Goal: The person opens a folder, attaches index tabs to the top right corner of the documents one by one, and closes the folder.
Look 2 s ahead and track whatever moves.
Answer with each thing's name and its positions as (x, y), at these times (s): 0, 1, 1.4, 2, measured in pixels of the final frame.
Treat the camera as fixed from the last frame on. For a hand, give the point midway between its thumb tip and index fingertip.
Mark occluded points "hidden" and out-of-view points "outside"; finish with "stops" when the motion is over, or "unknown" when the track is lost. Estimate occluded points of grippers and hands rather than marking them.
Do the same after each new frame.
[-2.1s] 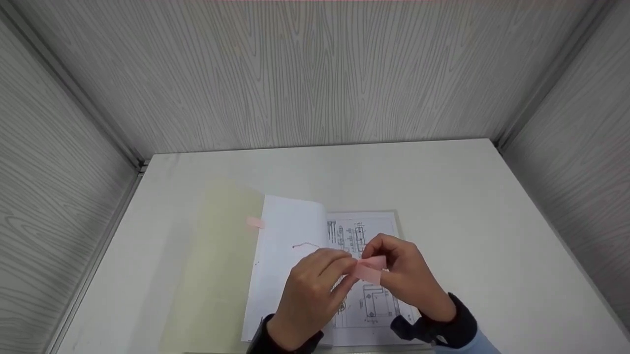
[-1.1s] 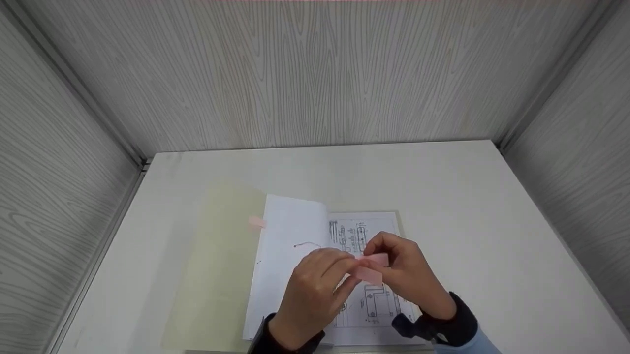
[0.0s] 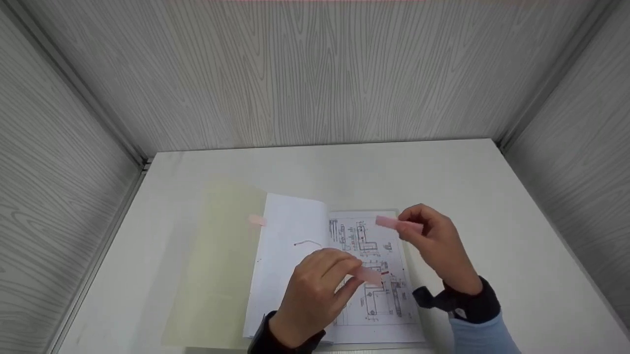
pink index tab pad: (398, 224) (478, 222) hidden hidden
right hand: (394, 218) (478, 216) unknown

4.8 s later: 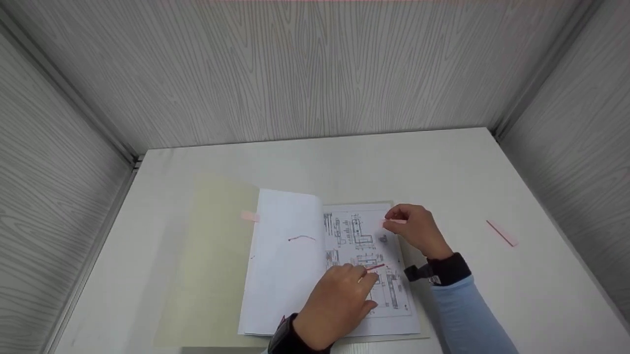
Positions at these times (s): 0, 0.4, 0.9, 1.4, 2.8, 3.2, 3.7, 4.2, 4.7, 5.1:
left hand: (372, 286) (383, 308) (381, 316) stops

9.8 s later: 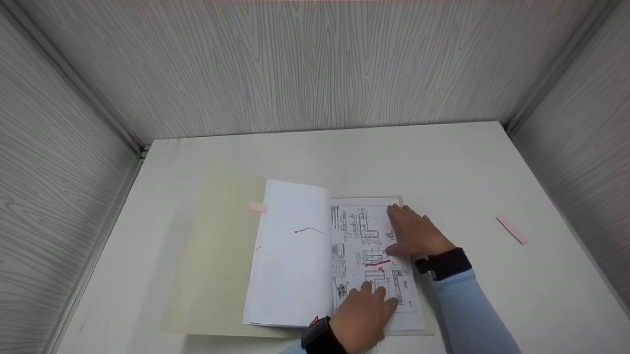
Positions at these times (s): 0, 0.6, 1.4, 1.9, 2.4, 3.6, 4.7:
technical drawing page with red marks: (373, 259) (371, 258) (369, 254) (364, 252) (341, 240) (290, 253) (293, 253)
left hand: (385, 315) (384, 315) (390, 292) (390, 281) (401, 303) (378, 267) (368, 254)

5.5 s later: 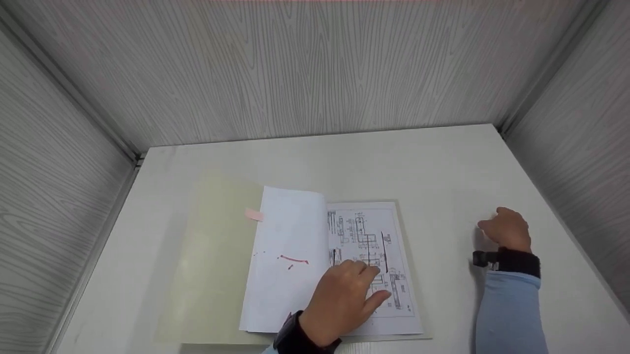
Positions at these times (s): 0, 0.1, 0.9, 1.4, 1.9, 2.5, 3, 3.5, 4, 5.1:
pink index tab pad: hidden hidden (482, 225) (436, 213) (377, 246) (364, 256) (366, 256) (373, 254) stops
left hand: (380, 278) (381, 281) (381, 279) (375, 271) (363, 252) (357, 251) (360, 252) stops
right hand: (486, 213) (485, 217) (476, 218) (423, 202) (367, 230) (370, 236) (366, 235) (359, 240) (355, 247) (354, 245)

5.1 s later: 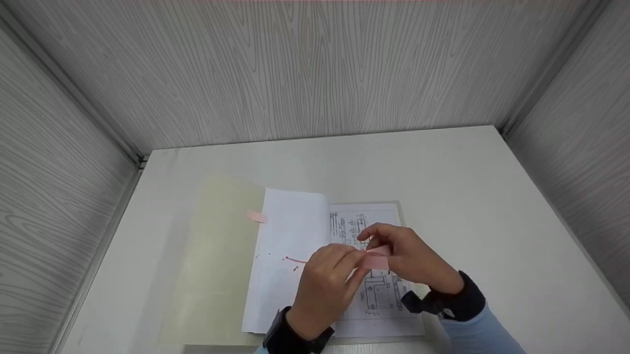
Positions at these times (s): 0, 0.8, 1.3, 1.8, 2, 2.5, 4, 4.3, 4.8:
pink index tab pad: (378, 251) (378, 240) (461, 213) (475, 220) (481, 222) (503, 237) stops
pink index tab: (375, 263) (378, 265) (377, 266) (380, 267) (379, 267) (379, 268) (367, 264) (381, 241) (393, 234)
left hand: (365, 255) (366, 257) (368, 258) (371, 259) (371, 260) (370, 260) (365, 256) (379, 274) (378, 311)
right hand: (356, 246) (372, 230) (459, 207) unknown

